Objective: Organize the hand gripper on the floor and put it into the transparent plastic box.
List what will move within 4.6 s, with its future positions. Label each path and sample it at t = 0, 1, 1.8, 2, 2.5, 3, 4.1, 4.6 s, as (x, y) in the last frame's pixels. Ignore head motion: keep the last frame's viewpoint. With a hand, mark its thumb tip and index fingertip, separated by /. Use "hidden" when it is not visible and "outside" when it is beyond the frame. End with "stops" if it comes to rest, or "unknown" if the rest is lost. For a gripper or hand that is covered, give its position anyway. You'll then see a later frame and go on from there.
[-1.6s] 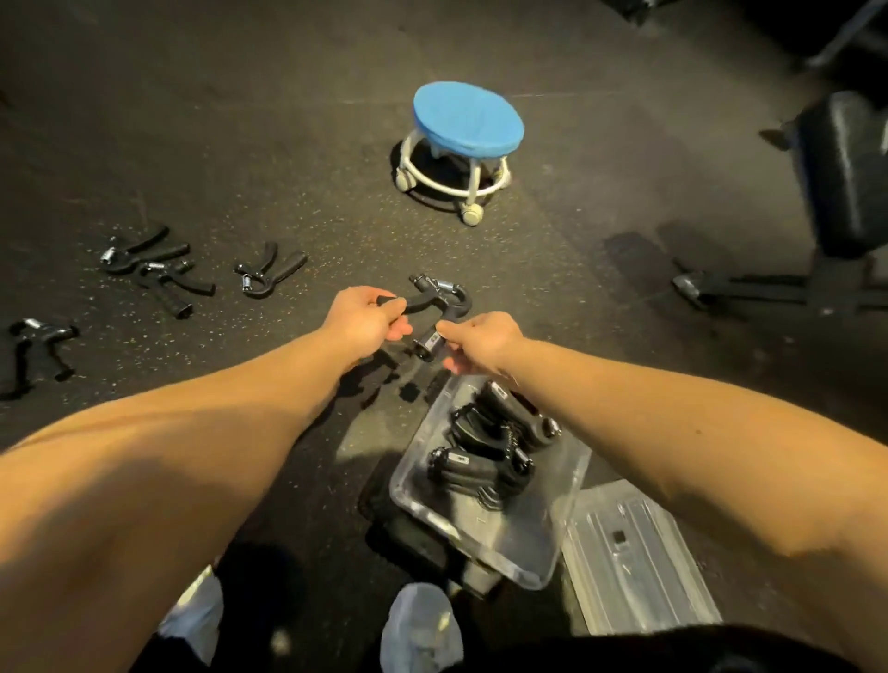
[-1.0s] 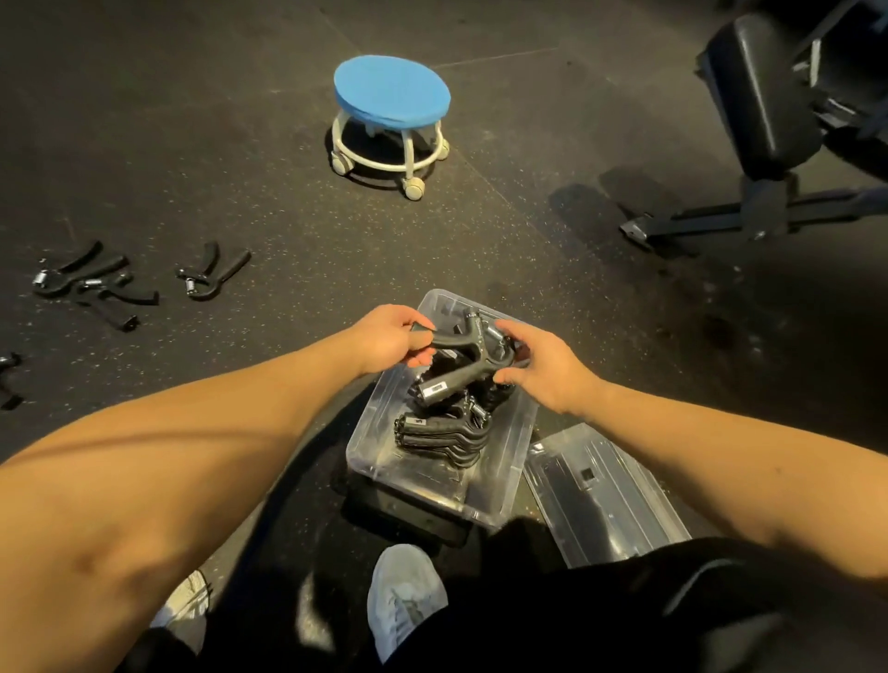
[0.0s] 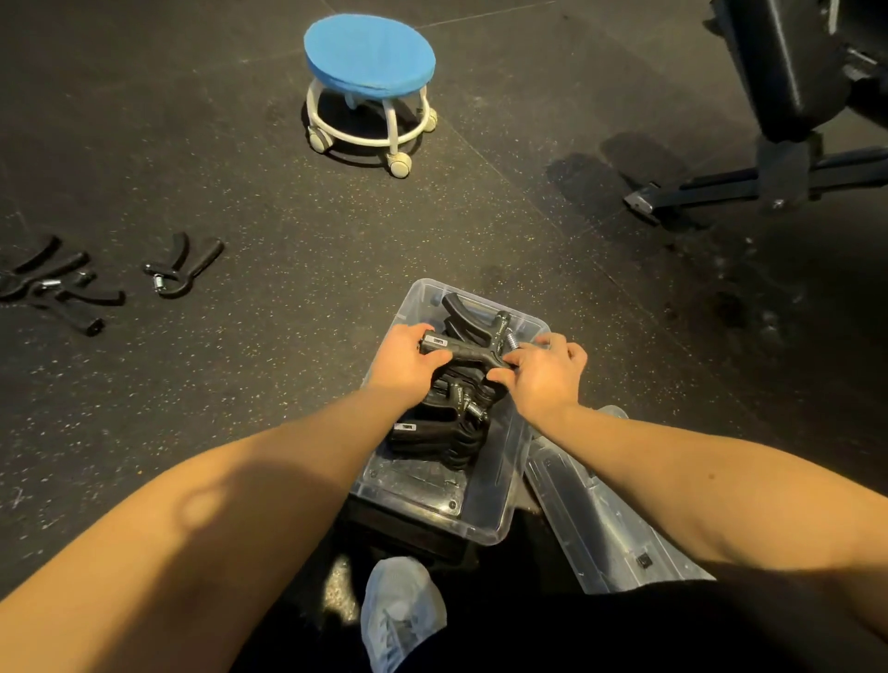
black hand gripper: (479, 340) (458, 335) (471, 344) stops
black hand gripper: hidden outside outside outside outside (9, 368) (470, 376) (468, 389)
left hand: (447, 353)/(438, 338) (402, 341)/(399, 319) outside outside outside outside (430, 399)/(426, 370) (434, 406)/(434, 389)
right hand: (489, 366)/(505, 372) (464, 328)/(476, 341) outside/(9, 427) outside outside (8, 396)/(0, 356) (498, 414)/(506, 380) (486, 423)/(498, 393)

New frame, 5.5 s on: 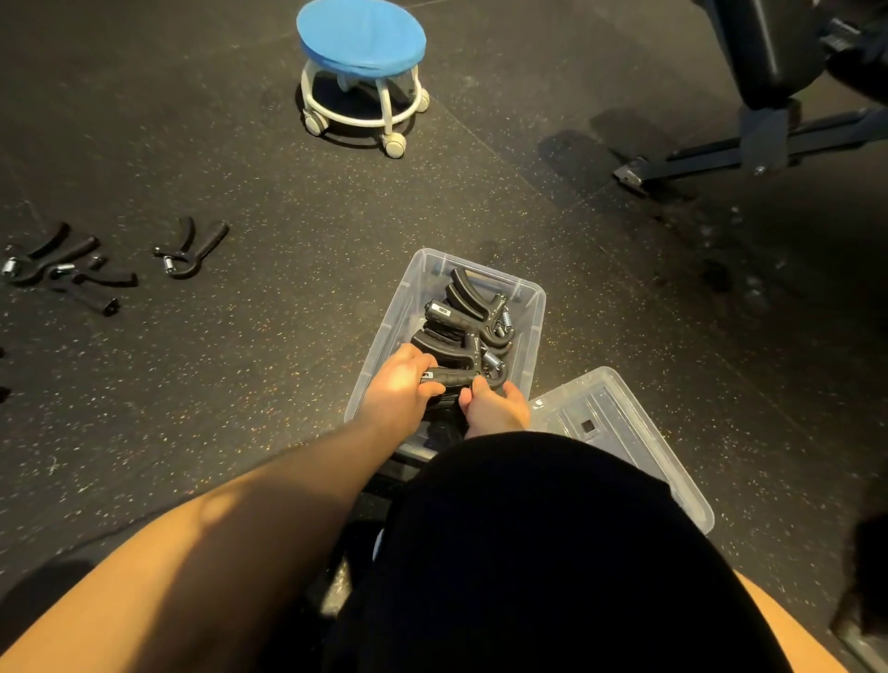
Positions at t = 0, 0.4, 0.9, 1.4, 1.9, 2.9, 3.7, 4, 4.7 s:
black hand gripper: (462, 364) (456, 370) (454, 367) (418, 366) (418, 366) (418, 366) (418, 366) (418, 366) hidden
black hand gripper: outside outside outside outside outside outside (150, 255) (290, 263) (446, 359)
left hand: (437, 378)/(435, 369) (434, 393)/(433, 383) (434, 386)/(433, 375) (356, 321)/(334, 295) (62, 335)/(48, 340) outside (129, 264)/(137, 275) (266, 300)/(263, 276) (418, 389)/(420, 375)
right hand: (476, 382)/(502, 384) (469, 391)/(494, 377) (462, 398)/(486, 376) (405, 319)/(430, 317) (86, 305)/(77, 297) outside/(10, 375) (173, 269)/(183, 255) (313, 224)/(324, 237) (485, 372)/(491, 351)

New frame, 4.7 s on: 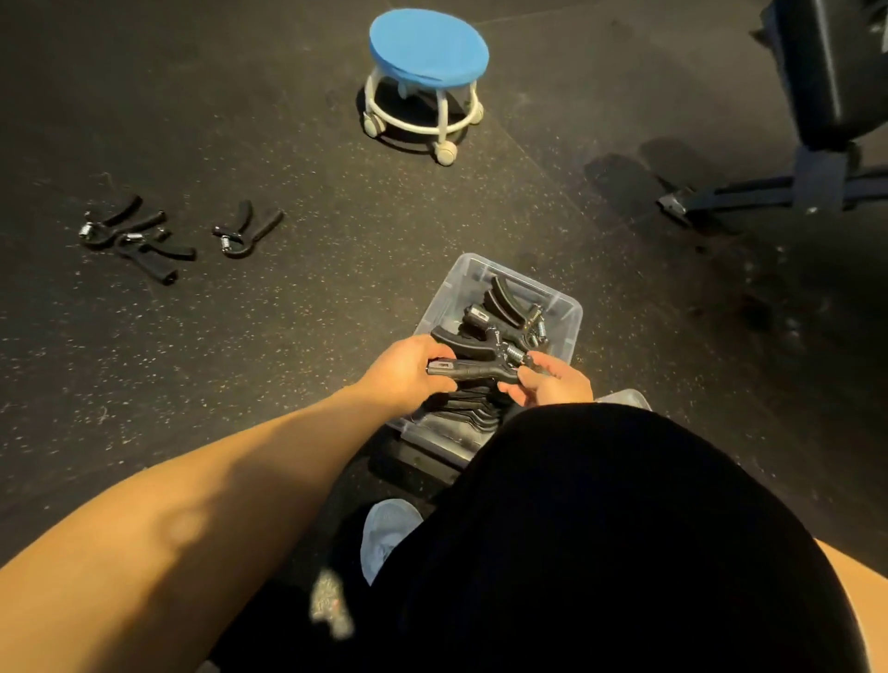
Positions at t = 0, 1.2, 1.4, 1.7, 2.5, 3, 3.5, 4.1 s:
black hand gripper: (483, 359) (497, 369) (494, 368) (449, 365) (449, 365) (449, 365) (449, 365) hidden
black hand gripper: (150, 253) (150, 253) (150, 253) (150, 253) (145, 253) (174, 284) (277, 270) (487, 362)
left hand: (453, 385)/(456, 371) (468, 390)/(470, 371) (464, 376)/(457, 339) (366, 330)/(350, 303) (159, 280)/(140, 283) (173, 290)/(175, 306) (265, 282)/(266, 288) (459, 386)/(464, 361)
right hand: (519, 376)/(526, 358) (519, 403)/(533, 384) (507, 399)/(529, 366) (416, 342)/(434, 302) (172, 269)/(176, 255) (199, 297)/(207, 290) (286, 236)/(301, 256) (511, 373)/(522, 351)

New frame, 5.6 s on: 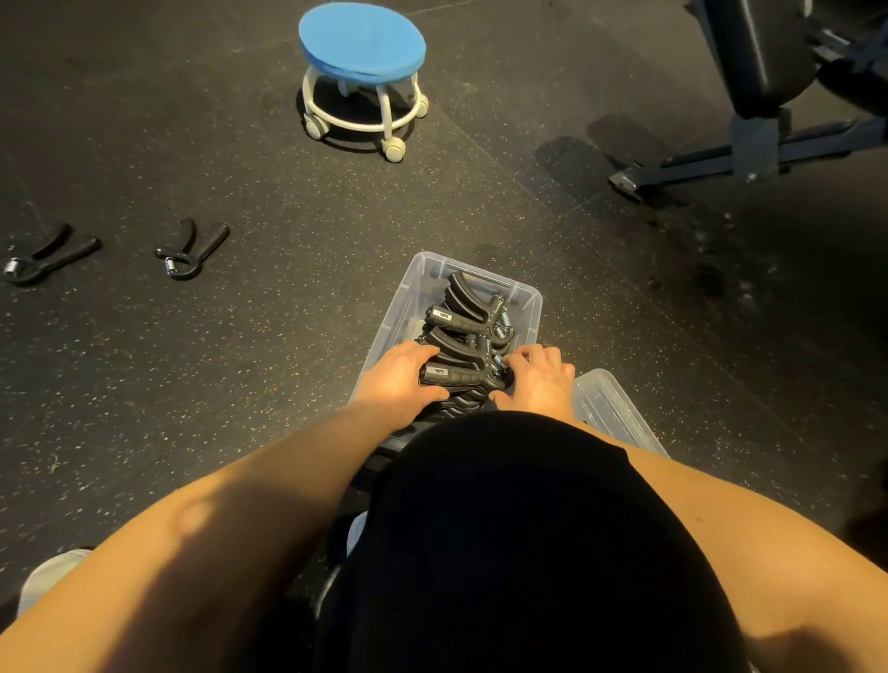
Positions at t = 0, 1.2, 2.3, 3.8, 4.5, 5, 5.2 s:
black hand gripper: (187, 251) (187, 251) (241, 262) (439, 361) (422, 408) stops
left hand: (444, 391)/(438, 354) (169, 303)/(151, 294) (218, 275)/(222, 263) (399, 346)/(399, 338) (385, 397)/(390, 388) (385, 413)/(381, 401) (388, 413)/(380, 416)
right hand: (493, 392)/(504, 362) (200, 286)/(209, 264) (260, 279)/(256, 266) (498, 365)/(484, 356) (467, 422)/(461, 408) (458, 428)/(453, 411) (453, 428)/(450, 416)

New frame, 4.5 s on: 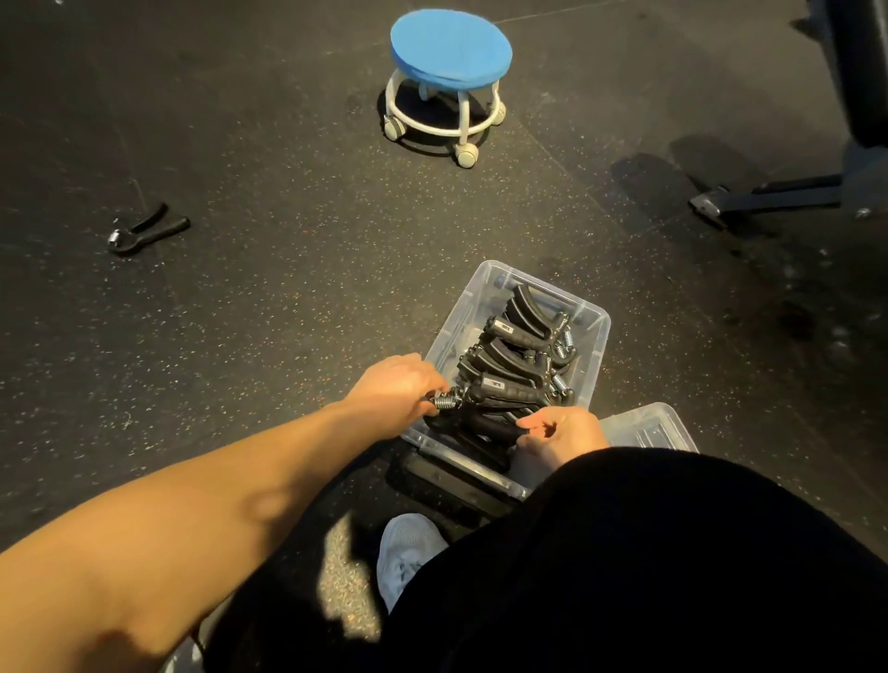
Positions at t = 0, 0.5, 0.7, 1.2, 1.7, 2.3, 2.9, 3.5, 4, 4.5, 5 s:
black hand gripper: (143, 232) (143, 232) (143, 232) (143, 232) (143, 232) (143, 232) (143, 232) (140, 233) (154, 263) (183, 307) (331, 283)
left hand: (438, 403)/(444, 394) (435, 419)/(433, 406) (438, 419)/(430, 421) (436, 415)/(427, 408) (440, 413)/(435, 405) (435, 401)/(437, 390) (187, 313)/(184, 309) (146, 268)/(121, 240) (158, 283)/(149, 277) (153, 312)/(151, 304) (291, 296)/(287, 298)
right hand: (519, 441)/(514, 425) (508, 446)/(504, 427) (503, 445)/(500, 431) (488, 454)/(489, 436) (494, 440)/(497, 435) (483, 422)/(488, 420) (222, 282)/(226, 284) (166, 254)/(154, 225) (184, 262)/(161, 242) (211, 325)/(189, 288) (376, 287)/(392, 259)

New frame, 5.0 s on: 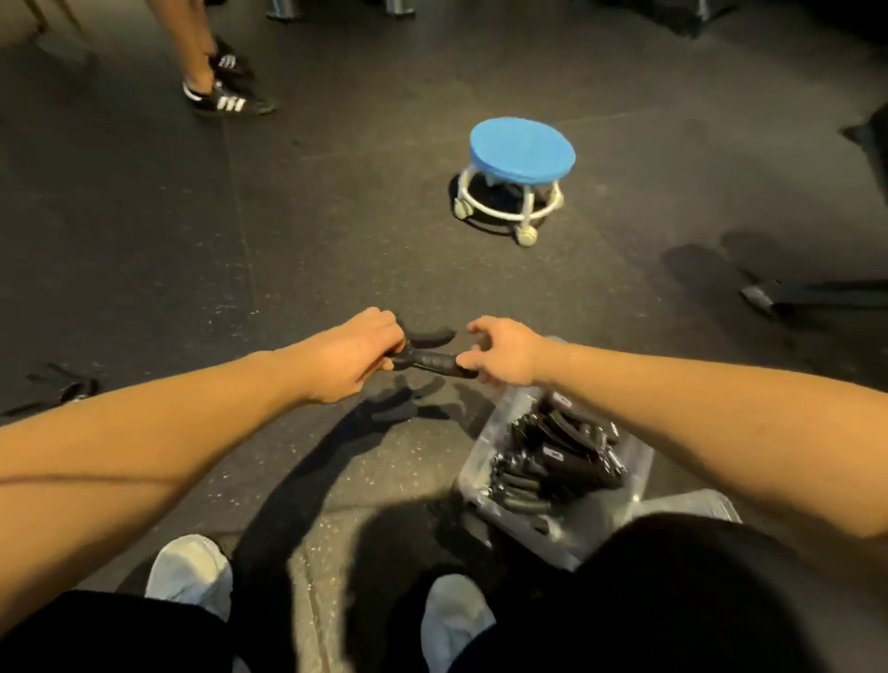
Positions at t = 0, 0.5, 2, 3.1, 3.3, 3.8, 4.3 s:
black hand gripper: (420, 351) (549, 456) (526, 491) (520, 493) (509, 500) (509, 495) hidden
left hand: (396, 363)/(393, 364) (505, 459)/(521, 456) (501, 491)/(500, 480) (491, 478)/(506, 465) (479, 479)/(493, 440) (462, 459)/(459, 427) (213, 401)/(200, 394)
right hand: (460, 359)/(472, 333) (589, 442)/(582, 433) (537, 516)/(544, 507) (551, 513)/(553, 503) (537, 525)/(533, 512) (531, 512)/(533, 507) (293, 386)/(306, 383)

